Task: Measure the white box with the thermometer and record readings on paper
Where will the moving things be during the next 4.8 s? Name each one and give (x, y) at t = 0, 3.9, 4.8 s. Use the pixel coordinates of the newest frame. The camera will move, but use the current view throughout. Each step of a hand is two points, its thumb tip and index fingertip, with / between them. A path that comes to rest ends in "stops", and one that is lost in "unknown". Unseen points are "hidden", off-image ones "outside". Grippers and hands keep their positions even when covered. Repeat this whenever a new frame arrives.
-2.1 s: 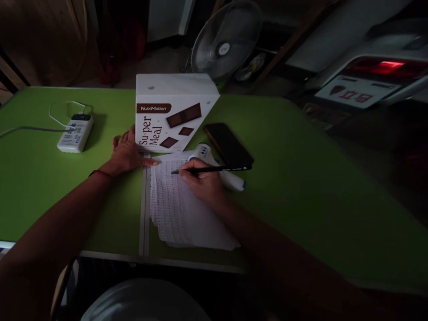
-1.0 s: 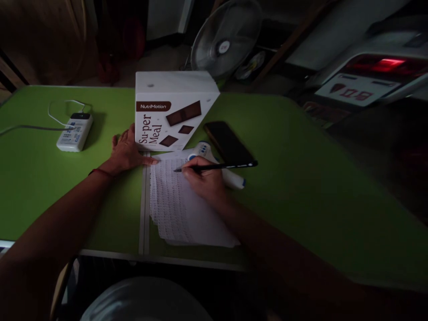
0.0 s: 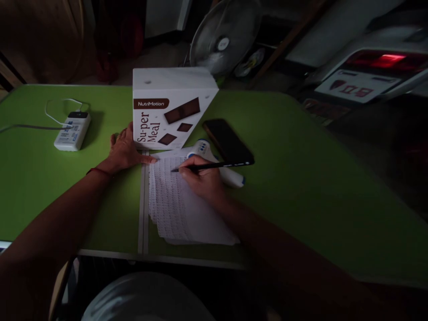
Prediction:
white Super Meal box: (171, 107) (181, 125) (181, 125)
black pen: (213, 165) (213, 213) (213, 213)
white and blue infrared thermometer: (215, 160) (209, 149) (209, 148)
left hand: (157, 164)/(139, 130) (159, 158)/(153, 135) (161, 160)/(156, 138)
right hand: (178, 169)/(182, 172) (189, 158)/(181, 156) (182, 160)/(177, 154)

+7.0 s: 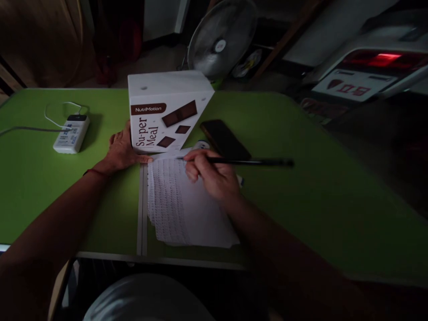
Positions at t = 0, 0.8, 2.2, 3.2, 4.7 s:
black pen: (231, 161) (209, 165) stops
right hand: (189, 154)/(182, 157) (175, 170)/(177, 171) (177, 169)/(181, 171) (174, 171)/(178, 173) (177, 171)/(182, 173)

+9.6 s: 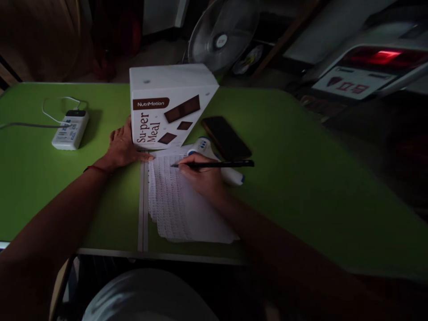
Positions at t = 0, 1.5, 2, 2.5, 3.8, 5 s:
white Super Meal box: (169, 106) (169, 106) (169, 106) (169, 106) (170, 106) (182, 121)
black pen: (213, 164) (213, 164) (213, 164) (212, 165) (199, 184) (178, 198)
white and blue infrared thermometer: (214, 157) (214, 157) (214, 157) (214, 157) (214, 157) (244, 139)
left hand: (154, 160)/(139, 123) (152, 160)/(139, 122) (152, 161)/(139, 123) (153, 162)/(139, 124) (156, 148)/(142, 118) (165, 152)/(155, 132)
right hand: (178, 165)/(179, 168) (178, 164)/(181, 167) (178, 166)/(179, 168) (177, 167)/(179, 169) (179, 171)/(168, 172) (220, 157)/(209, 142)

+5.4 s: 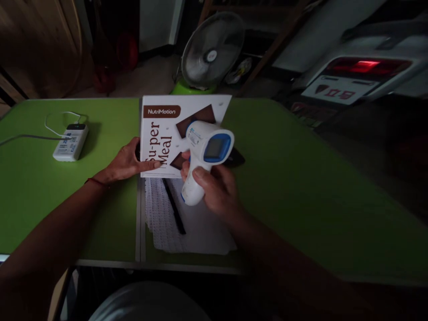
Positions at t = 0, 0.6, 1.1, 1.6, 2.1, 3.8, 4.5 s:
white Super Meal box: (177, 133) (178, 135) (178, 135) (178, 135) hidden (161, 121) (163, 121)
black pen: (175, 207) (175, 207) (175, 207) (175, 207) (175, 207) (206, 182) (207, 177)
right hand: (186, 165)/(180, 161) (182, 167)/(181, 169) (180, 169)/(178, 168) (178, 172)/(178, 164) (180, 174)/(179, 169) (174, 171)/(172, 174) (176, 175)/(177, 178)

